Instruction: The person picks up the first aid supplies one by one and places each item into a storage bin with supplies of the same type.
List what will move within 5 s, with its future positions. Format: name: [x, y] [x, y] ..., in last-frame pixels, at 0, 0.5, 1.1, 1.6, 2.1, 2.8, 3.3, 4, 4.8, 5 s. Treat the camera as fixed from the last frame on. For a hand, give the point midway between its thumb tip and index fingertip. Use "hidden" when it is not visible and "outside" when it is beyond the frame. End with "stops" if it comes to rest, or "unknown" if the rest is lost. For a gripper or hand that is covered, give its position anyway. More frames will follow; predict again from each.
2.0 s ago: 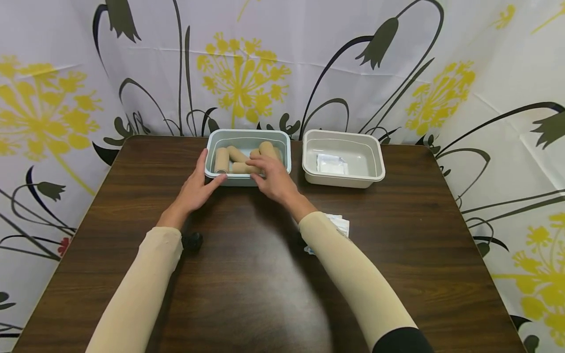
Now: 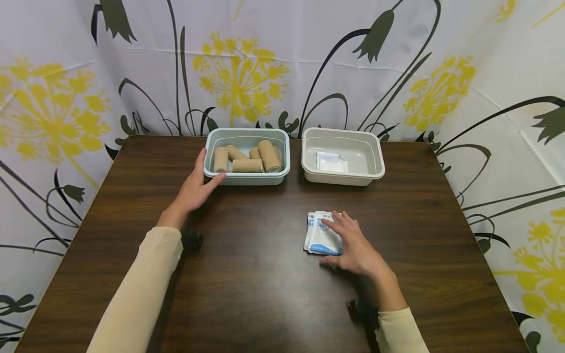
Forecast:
white surgical packet with blue swoosh: [326, 233] [327, 236] [330, 239] [335, 223] [348, 187] [346, 155] [345, 161] stops
right hand: [310, 239] [311, 242] [313, 245] [319, 231] [332, 192] [331, 159] [336, 158] [341, 164] [318, 205] [311, 224]

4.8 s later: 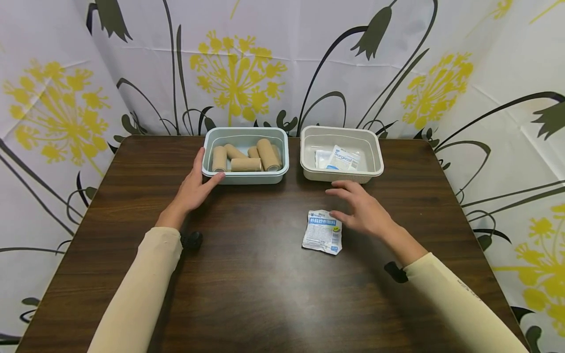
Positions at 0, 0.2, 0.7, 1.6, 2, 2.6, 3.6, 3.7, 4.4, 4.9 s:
white dressing packet with blue label: [322, 231] [322, 231] [322, 232] [323, 234] [321, 237] [318, 231] [337, 178] [338, 171] [333, 155] [328, 153]
right hand: [317, 204] [310, 223] [306, 237] [307, 238] [306, 240] [303, 235] [322, 182] [323, 176] [320, 157] [316, 156]

